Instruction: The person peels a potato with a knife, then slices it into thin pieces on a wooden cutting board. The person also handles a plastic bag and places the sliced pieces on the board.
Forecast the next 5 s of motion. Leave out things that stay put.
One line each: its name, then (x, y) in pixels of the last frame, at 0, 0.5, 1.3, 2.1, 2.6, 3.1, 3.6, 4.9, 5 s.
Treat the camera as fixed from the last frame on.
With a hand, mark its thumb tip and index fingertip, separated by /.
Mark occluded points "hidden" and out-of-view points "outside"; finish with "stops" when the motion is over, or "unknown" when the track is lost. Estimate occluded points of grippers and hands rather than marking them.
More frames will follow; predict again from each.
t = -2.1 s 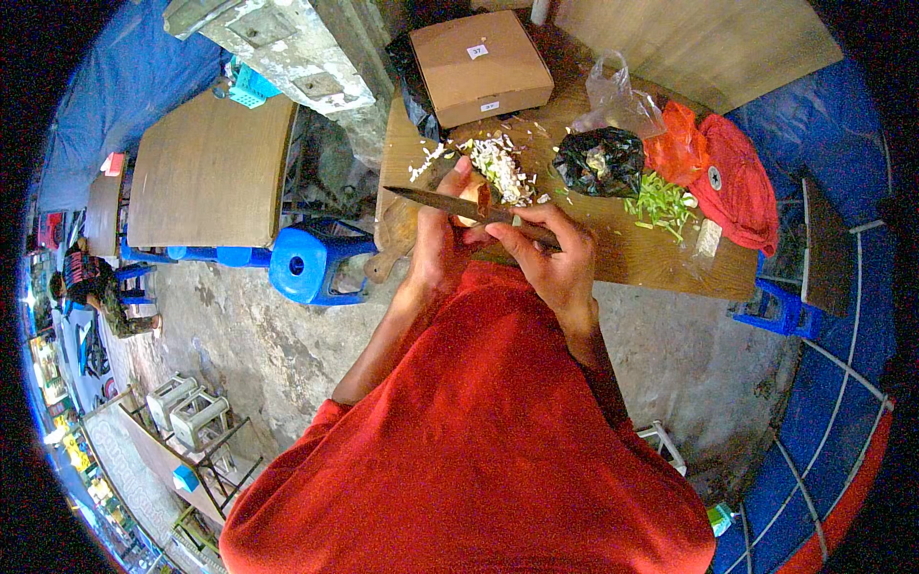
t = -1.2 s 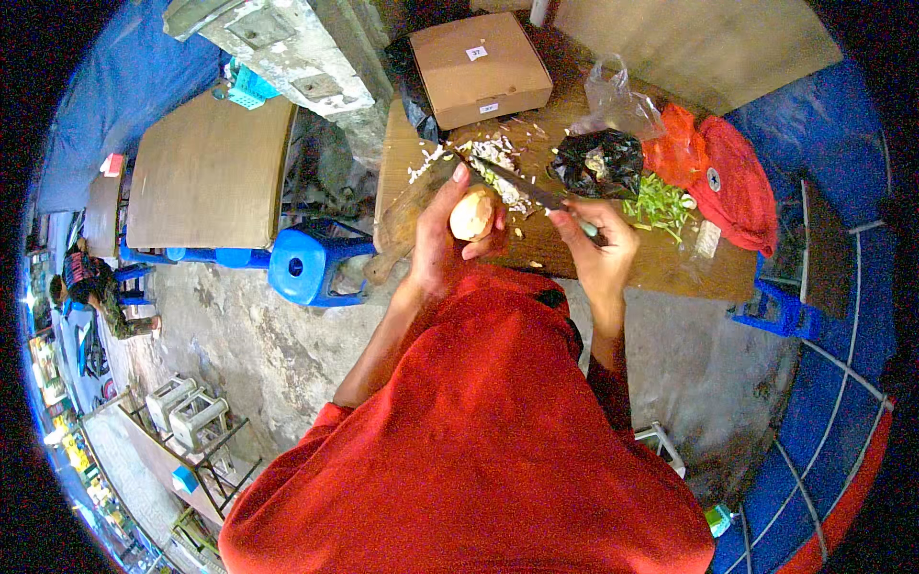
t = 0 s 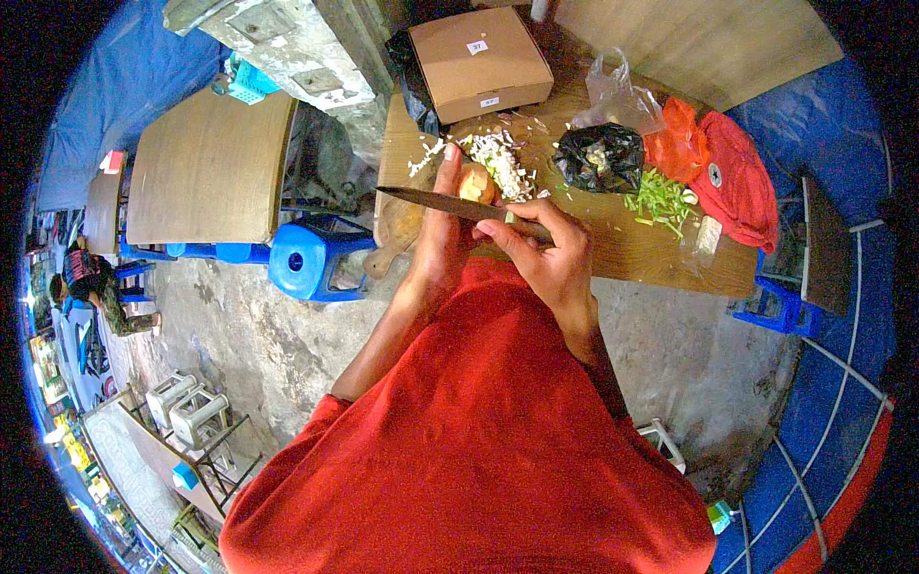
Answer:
kitchen knife: (462, 208) (498, 194) (576, 168) (505, 254) (461, 242) (477, 214) (462, 212) (464, 204) (464, 201)
peeled potato: (475, 188) (470, 191) (456, 195) (394, 239) (408, 226) (434, 214) (436, 211) stops
wooden cutting board: (411, 218) (411, 218) (411, 218) (436, 204) stops
left hand: (449, 153)/(484, 184) (449, 152)/(477, 183) (418, 154)/(464, 187) (376, 227)/(400, 236) (416, 219)/(402, 219) (444, 218)/(427, 205) (438, 209)/(431, 205) (445, 203)/(427, 187) (444, 202)/(425, 186)
right hand: (485, 229)/(507, 216) (530, 209)/(550, 199) (580, 182)/(583, 188) (523, 269)/(532, 277) (473, 246)/(480, 250) (487, 229)/(494, 235) (472, 227)/(477, 242) (475, 209)/(481, 235) (474, 209)/(480, 235)

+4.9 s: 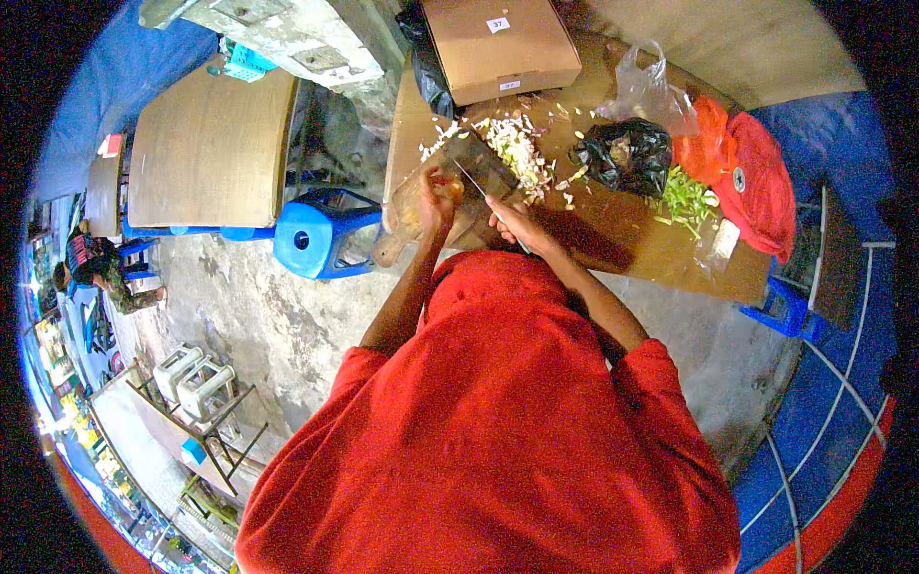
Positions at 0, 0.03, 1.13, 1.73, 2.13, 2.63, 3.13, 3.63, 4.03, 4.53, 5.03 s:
left hand: (458, 183)/(439, 166) (457, 183)/(437, 165) (446, 187)/(434, 184) (447, 185)/(432, 183) (444, 186)/(431, 184) (440, 189)/(431, 184) (441, 187)/(433, 183) (439, 184)/(432, 180) (441, 182)/(431, 182) (444, 184)/(433, 183) (443, 181)/(438, 178)
right hand: (490, 194)/(494, 220) (488, 195)/(493, 221) (478, 202)/(494, 225) (473, 197)/(487, 211) (488, 204)/(503, 226) (486, 207)/(504, 237) (477, 187)/(490, 197) (480, 198)/(487, 231) (482, 216)/(479, 200) (466, 208)/(484, 220) (490, 204)/(506, 221)

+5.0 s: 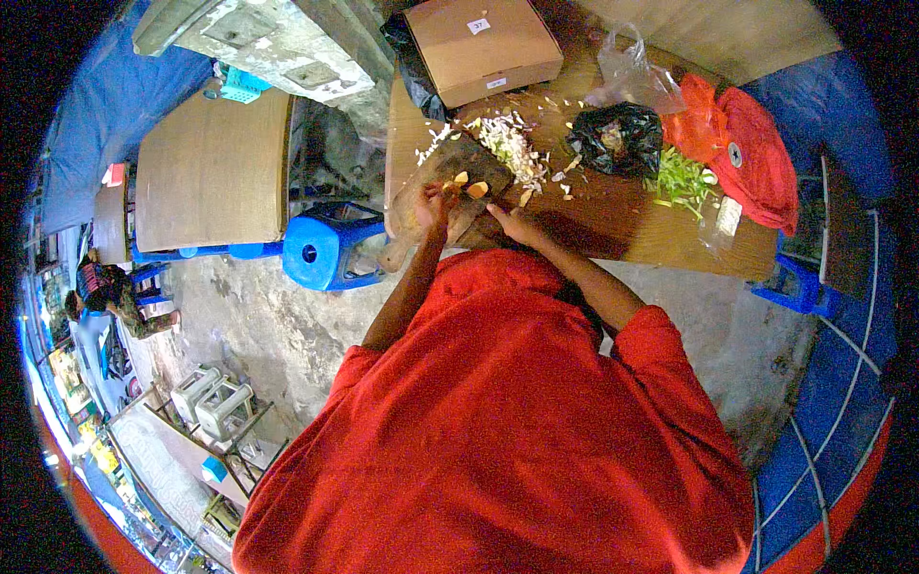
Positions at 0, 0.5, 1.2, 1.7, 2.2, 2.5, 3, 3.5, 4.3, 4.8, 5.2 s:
peeled potato: (448, 189) (447, 189) (448, 192) (447, 192) (455, 198) (472, 205) (447, 193) stops
wooden cutting board: (451, 187) (451, 187) (451, 187) (451, 187) (462, 190) (481, 197) (450, 187) stops
left hand: (443, 188)/(437, 186) (438, 189)/(439, 186) (444, 188)/(438, 187) (443, 191)/(439, 191) (448, 196)/(444, 193) (468, 207)/(462, 206) (442, 193)/(437, 191) (447, 196)/(442, 192) (443, 201)/(440, 197) (439, 197)/(439, 192) (441, 192)/(440, 191)
right hand: (490, 207)/(508, 223) (481, 205)/(494, 230) (480, 220)/(486, 217) (469, 211)/(483, 217) (477, 216)/(489, 223) (488, 221)/(504, 233) (479, 211)/(500, 223) (486, 206)/(501, 219) (483, 206)/(501, 225) (495, 209)/(512, 231) (483, 211)/(494, 230)

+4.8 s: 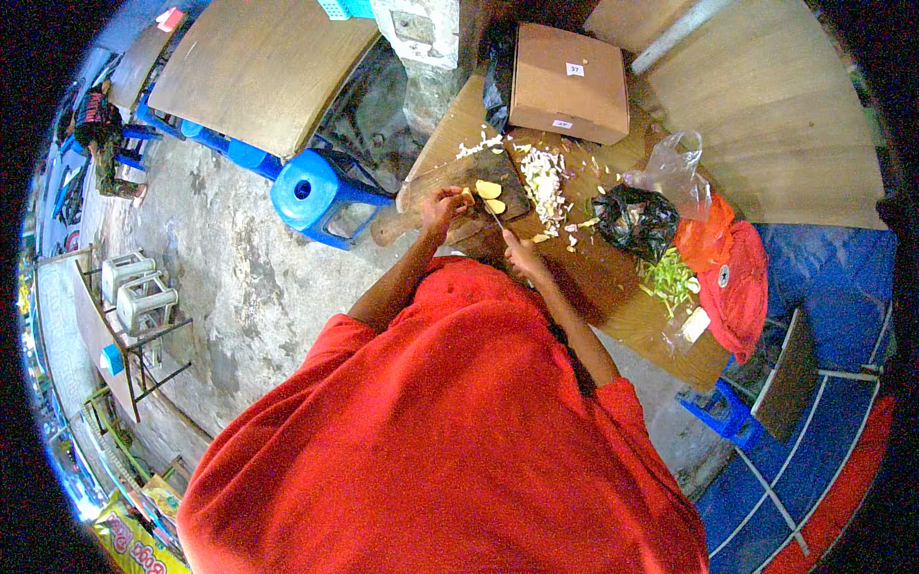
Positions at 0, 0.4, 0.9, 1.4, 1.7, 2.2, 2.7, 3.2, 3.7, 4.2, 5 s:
kitchen knife: (495, 217) (483, 212) (481, 216) (477, 214) (477, 213) (475, 209) (465, 196) (479, 213) (479, 212) (494, 213) (471, 222)
peeled potato: (464, 197) (465, 197) (464, 197) (463, 197) (462, 199) (462, 199) (462, 197) (464, 197) (459, 196) (472, 190) (446, 204)
left hand: (459, 195)/(460, 191) (462, 191)/(462, 190) (464, 192)/(461, 192) (462, 196)/(460, 197) (460, 197)/(459, 196) (460, 199)/(457, 198) (456, 198)/(451, 195) (459, 195)/(456, 191) (455, 190)/(451, 189) (478, 193)/(467, 177) (441, 215)/(440, 188)
right hand: (502, 230)/(507, 257) (494, 226)/(494, 247) (488, 230)/(490, 247) (483, 226)/(485, 244) (483, 222)/(484, 241) (479, 218)/(481, 239) (471, 213)/(476, 217) (486, 227)/(490, 240) (488, 220)/(495, 247) (501, 222)/(510, 244) (478, 239)/(480, 249)

